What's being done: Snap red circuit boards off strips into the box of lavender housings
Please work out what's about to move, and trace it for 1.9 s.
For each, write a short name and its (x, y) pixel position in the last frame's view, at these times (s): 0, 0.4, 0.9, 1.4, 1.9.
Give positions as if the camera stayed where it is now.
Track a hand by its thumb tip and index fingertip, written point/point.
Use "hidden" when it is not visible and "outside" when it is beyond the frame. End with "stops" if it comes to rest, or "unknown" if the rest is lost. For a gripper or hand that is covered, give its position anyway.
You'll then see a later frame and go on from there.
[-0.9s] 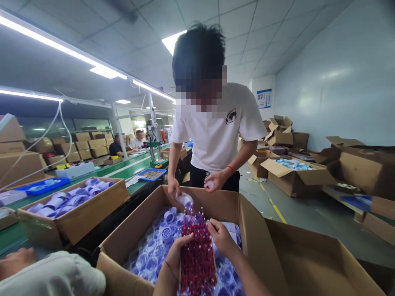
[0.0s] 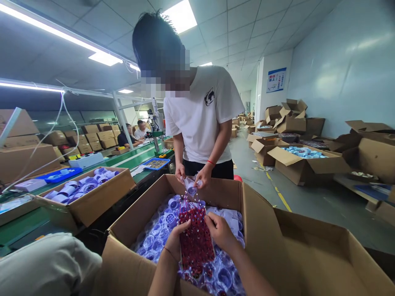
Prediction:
left hand: (193, 221)/(198, 223) (192, 221)/(199, 219) (192, 218)/(201, 218) (190, 217)/(197, 216) (189, 216)/(196, 212)

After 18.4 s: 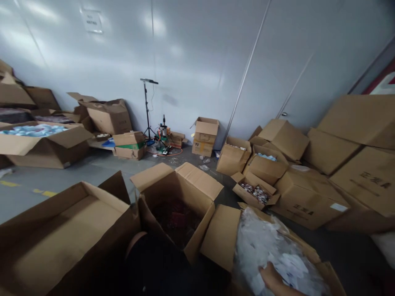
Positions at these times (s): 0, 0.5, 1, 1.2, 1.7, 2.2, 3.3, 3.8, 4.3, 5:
right hand: (247, 259)/(255, 269) outside unknown

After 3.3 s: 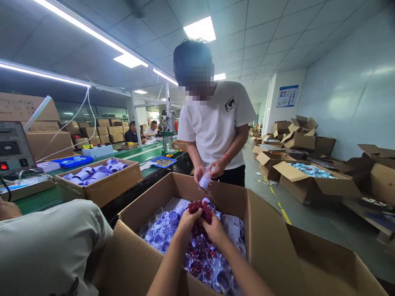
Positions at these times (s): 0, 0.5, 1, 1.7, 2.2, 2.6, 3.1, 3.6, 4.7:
red circuit board panel with wires: (200, 214) (204, 215) (204, 211) (205, 208) (206, 213) (204, 212) (192, 210) (201, 213) (197, 207)
small red circuit board strip: hidden hidden hidden hidden hidden hidden (222, 216) (217, 218) (210, 215)
left hand: (204, 209)/(204, 210) (199, 207)/(205, 206) (203, 208)/(204, 206) (206, 206)/(205, 207) (206, 206)/(214, 214) (215, 219)/(210, 209) (202, 213)/(199, 207) (210, 221)/(209, 211) (204, 218)/(201, 209)
right hand: (198, 216)/(196, 208) (196, 220)/(195, 214) (200, 216)/(197, 213) (203, 215)/(199, 216) (205, 210)/(206, 208) unknown

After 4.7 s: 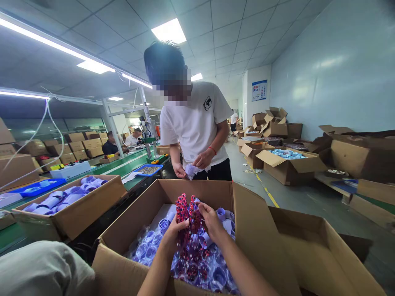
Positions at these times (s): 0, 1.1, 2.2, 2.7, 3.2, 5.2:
left hand: (191, 222)/(189, 213) (198, 221)/(198, 210) (189, 213)/(188, 209) (190, 213)/(187, 210) (195, 217)/(189, 212) unknown
right hand: (198, 204)/(193, 207) (200, 208)/(198, 207) (200, 202)/(199, 206) (200, 205)/(201, 210) (198, 208)/(199, 208) (207, 204)/(208, 201)

